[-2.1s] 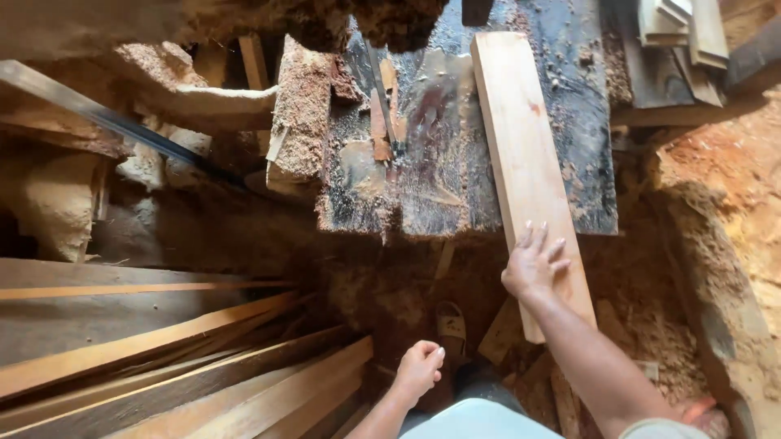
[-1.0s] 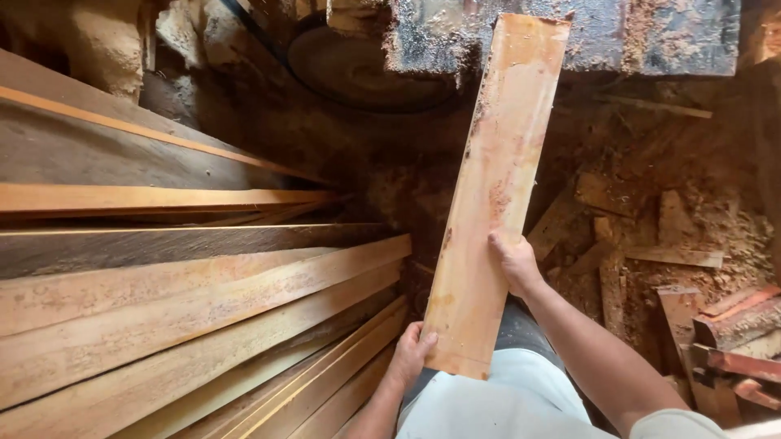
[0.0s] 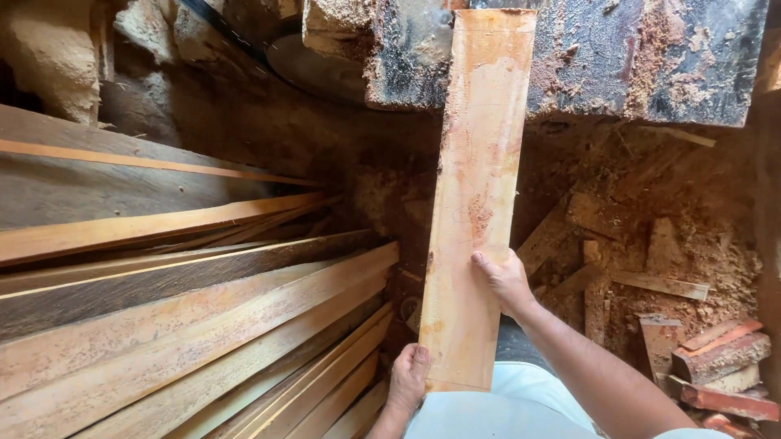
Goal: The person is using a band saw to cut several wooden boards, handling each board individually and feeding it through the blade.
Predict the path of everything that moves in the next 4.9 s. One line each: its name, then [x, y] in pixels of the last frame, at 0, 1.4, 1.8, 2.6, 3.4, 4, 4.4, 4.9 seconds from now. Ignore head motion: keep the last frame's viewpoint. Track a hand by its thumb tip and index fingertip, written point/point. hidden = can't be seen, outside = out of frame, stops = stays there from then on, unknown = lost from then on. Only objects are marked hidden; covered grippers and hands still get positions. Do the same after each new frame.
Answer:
orange-toned wooden board with a reddish knot patch: [477, 199] [476, 174] [469, 199] [417, 205] [423, 190] [423, 192] [424, 188] [423, 179]
left hand: [424, 348]/[429, 357] [419, 314]/[425, 325] [410, 338]/[417, 344] [366, 337]/[374, 347] [370, 325]/[378, 333] [372, 327]/[381, 335] [371, 322]/[380, 330] [369, 313]/[379, 325]
right hand: [475, 254]/[485, 247] [471, 219]/[480, 214] [463, 244]/[476, 239] [411, 250]/[431, 244] [415, 233]/[435, 229] [414, 236]/[430, 229] [416, 230]/[435, 227] [415, 222]/[432, 217]

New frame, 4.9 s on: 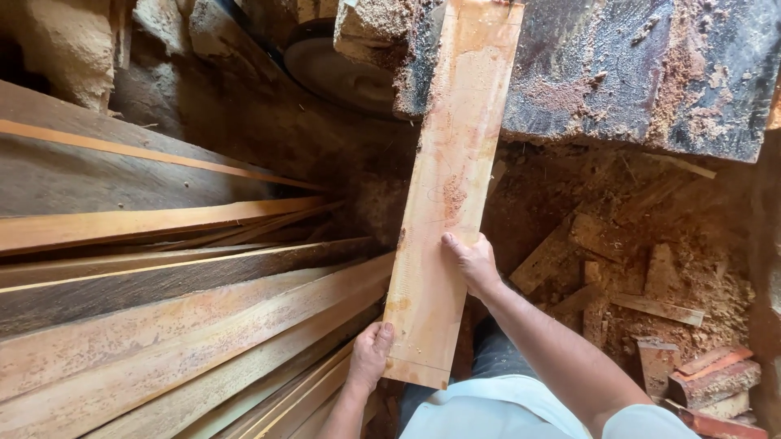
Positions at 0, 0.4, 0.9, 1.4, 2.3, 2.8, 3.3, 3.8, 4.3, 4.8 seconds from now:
orange-toned wooden board with a reddish knot patch: [451, 191] [454, 186] [439, 242] [234, 411] [443, 216] [448, 206] [448, 198] [451, 185] [457, 226] [487, 223]
left hand: [389, 324]/[396, 337] [391, 317]/[395, 331] [380, 397]/[372, 377] unknown
right hand: [445, 234]/[457, 230] [445, 228]/[451, 222] [419, 302]/[442, 241] [290, 415]/[295, 352] [469, 157]/[467, 161] [471, 146]/[471, 150] [470, 135]/[472, 142] [471, 120]/[470, 130] [482, 170]/[482, 174] [513, 166]/[513, 170]

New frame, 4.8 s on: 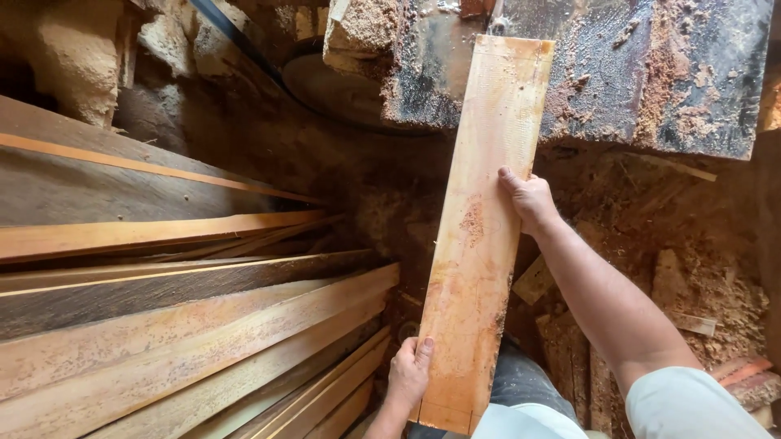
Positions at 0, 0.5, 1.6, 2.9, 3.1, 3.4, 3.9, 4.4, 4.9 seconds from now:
orange-toned wooden board with a reddish knot patch: [480, 228] [483, 224] [488, 204] [558, 389] outside outside outside stops
left hand: [429, 338]/[428, 354] [433, 333]/[431, 354] [435, 311]/[433, 331] [463, 416]/[446, 412] outside outside outside outside outside
right hand: [500, 168]/[503, 174] [501, 160]/[503, 167] [503, 140]/[503, 149] outside/[644, 432] outside outside outside outside outside

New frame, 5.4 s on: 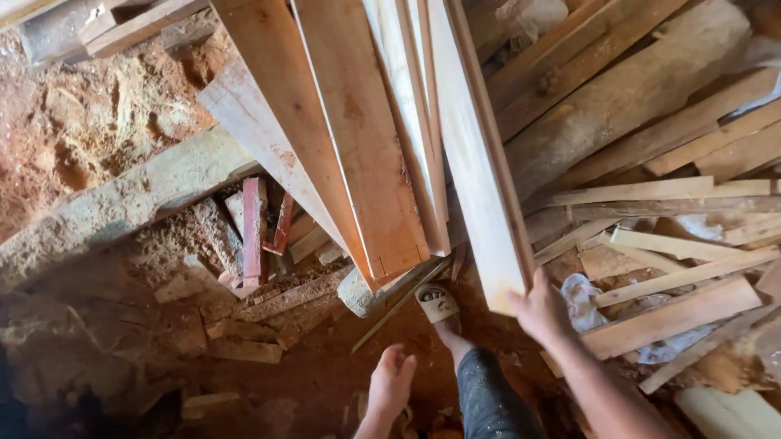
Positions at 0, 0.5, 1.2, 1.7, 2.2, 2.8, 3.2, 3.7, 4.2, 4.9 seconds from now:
pale pinkish wooden board with pencil lines: [478, 146] [466, 294] outside outside outside outside outside outside outside outside
left hand: [413, 355]/[403, 346] [434, 399]/[432, 390] outside outside outside outside outside outside outside outside
right hand: [507, 289]/[526, 279] [468, 435]/[461, 418] outside outside outside outside outside outside outside outside

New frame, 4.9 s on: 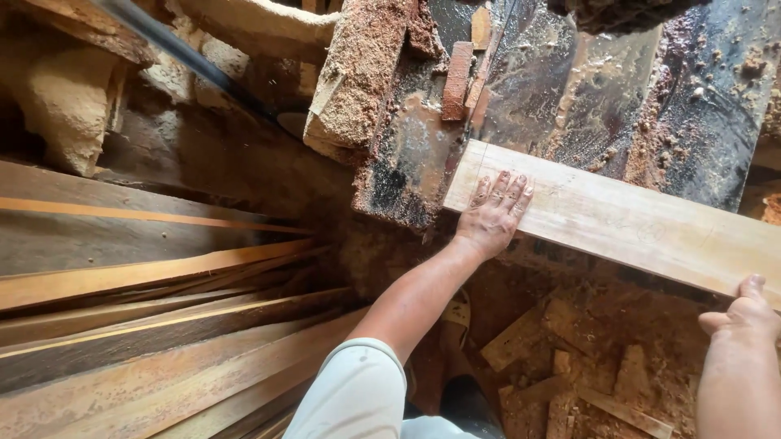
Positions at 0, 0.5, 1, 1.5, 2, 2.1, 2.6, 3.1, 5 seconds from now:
pale pinkish wooden board with pencil lines: [628, 223] [628, 216] [628, 214] [630, 214] [627, 221] [626, 220] [622, 216] [623, 209] [630, 164]
left hand: [498, 214]/[530, 191] [507, 207]/[530, 183] [508, 214]/[528, 185] [530, 226]/[581, 170] [524, 231]/[577, 182] [520, 227]/[568, 186] [515, 220]/[536, 197] [511, 213]/[543, 189] [521, 170]/[556, 149]
right hand: [765, 270]/[744, 292] [772, 258]/[748, 290] [771, 257]/[753, 286] [765, 261]/[749, 294] [772, 267]/[751, 295] [772, 269]/[751, 295] [770, 263]/[751, 292] [774, 256]/[753, 279] [776, 208]/[755, 235]

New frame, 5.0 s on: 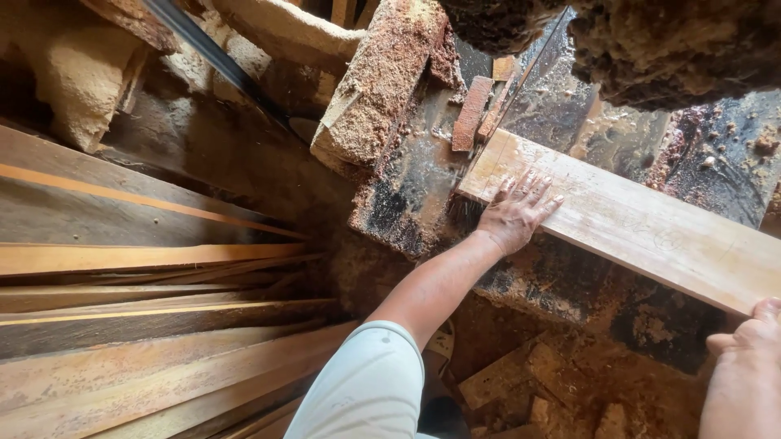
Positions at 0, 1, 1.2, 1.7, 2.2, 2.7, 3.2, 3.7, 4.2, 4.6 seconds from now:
pale pinkish wooden board with pencil lines: [635, 226] [666, 246] [615, 290] [561, 312] [468, 372] [391, 414] [412, 372] [423, 340] [425, 330] [462, 373]
left hand: [524, 214]/[563, 199] [582, 280]/[601, 260] [576, 372]/[554, 345] [545, 383]/[530, 362] outside/[406, 414] outside outside/[354, 432] [351, 423]/[357, 406] [353, 426]/[344, 407] outside
right hand: [776, 293]/[752, 316] [773, 346]/[752, 368] [606, 403]/[620, 388] outside [474, 395]/[468, 382] outside/[403, 422] [401, 410]/[422, 387] [409, 384]/[425, 372] [414, 370]/[427, 368] [428, 392]/[388, 389]

